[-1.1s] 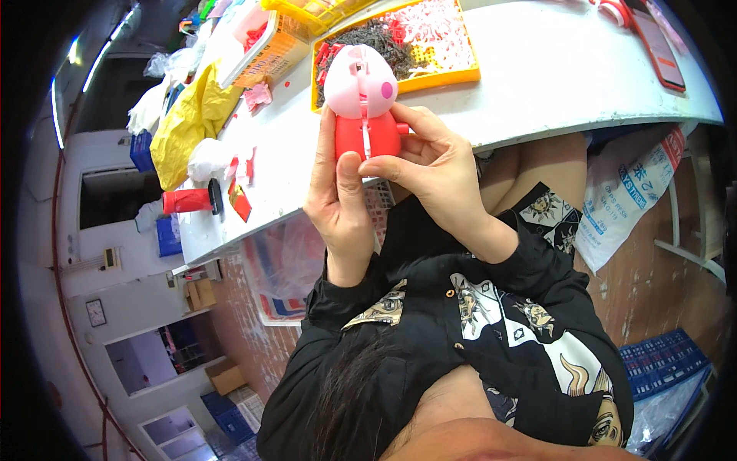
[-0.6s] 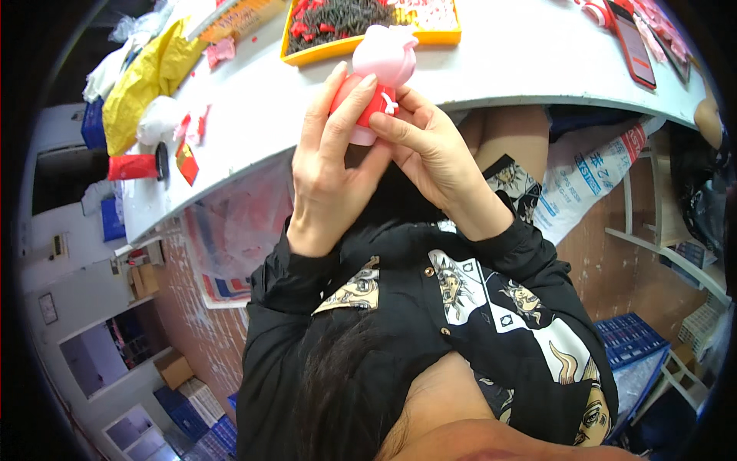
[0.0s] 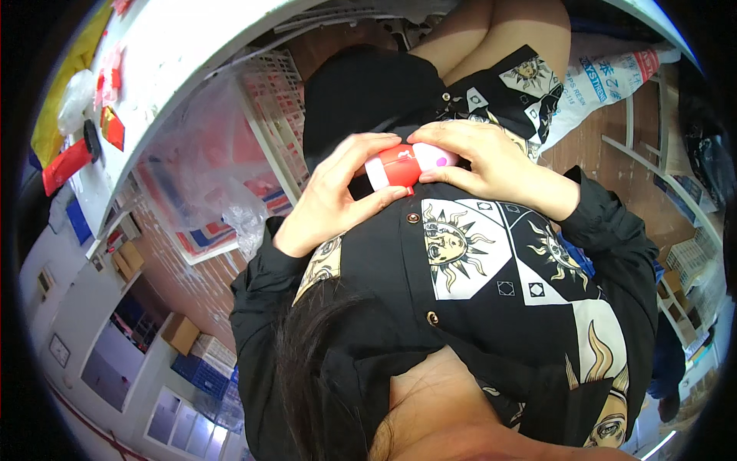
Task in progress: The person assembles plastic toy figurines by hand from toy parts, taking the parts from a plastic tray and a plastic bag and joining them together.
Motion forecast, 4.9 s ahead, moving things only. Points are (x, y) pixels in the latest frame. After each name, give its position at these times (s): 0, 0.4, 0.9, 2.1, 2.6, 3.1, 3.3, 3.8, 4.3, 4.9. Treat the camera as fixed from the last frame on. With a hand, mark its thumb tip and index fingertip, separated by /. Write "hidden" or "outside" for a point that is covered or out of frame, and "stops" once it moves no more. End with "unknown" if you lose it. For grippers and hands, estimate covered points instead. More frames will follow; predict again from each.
pink and red Peppa Pig figurine: (411, 164) (410, 177) (404, 114) (392, 194) (397, 205) (396, 200) (382, 201) (371, 199) (382, 209) (386, 190)
left hand: (405, 195)/(395, 144) (408, 200)/(402, 158) (383, 133)/(381, 113) (369, 212)/(365, 174) (400, 224)/(385, 199) (399, 220)/(384, 194) (393, 217)/(374, 194) (389, 207)/(369, 190) (391, 224)/(369, 194) (370, 209)/(356, 174)
right hand: (428, 178)/(416, 137) (426, 186)/(412, 156) (444, 81)/(414, 75) (422, 214)/(407, 164) (419, 220)/(401, 174) (417, 215)/(400, 173) (377, 195)/(388, 167) (359, 173)/(356, 162) (395, 176)/(387, 174) (409, 213)/(390, 161)

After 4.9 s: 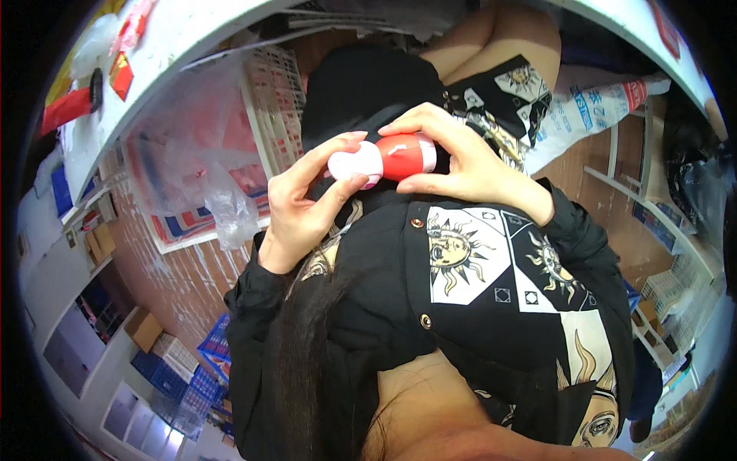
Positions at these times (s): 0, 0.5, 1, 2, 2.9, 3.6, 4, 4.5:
pink and red Peppa Pig figurine: (381, 160) (417, 77) (465, 38) (510, 3) outside (435, 113) (418, 140) (357, 65)
left hand: (362, 179)/(354, 141) (419, 45)/(417, 32) (455, 78)/(441, 40) (490, 63)/outside (478, 47)/outside (416, 137)/(430, 85) (411, 164)/(418, 121) (378, 116)/(372, 33)
right hand: (402, 185)/(389, 133) (435, 78)/(410, 67) (504, 55)/(459, 31) (569, 30)/outside (588, 21)/outside (443, 136)/(445, 84) (431, 152)/(423, 122) (432, 105)/(419, 44)

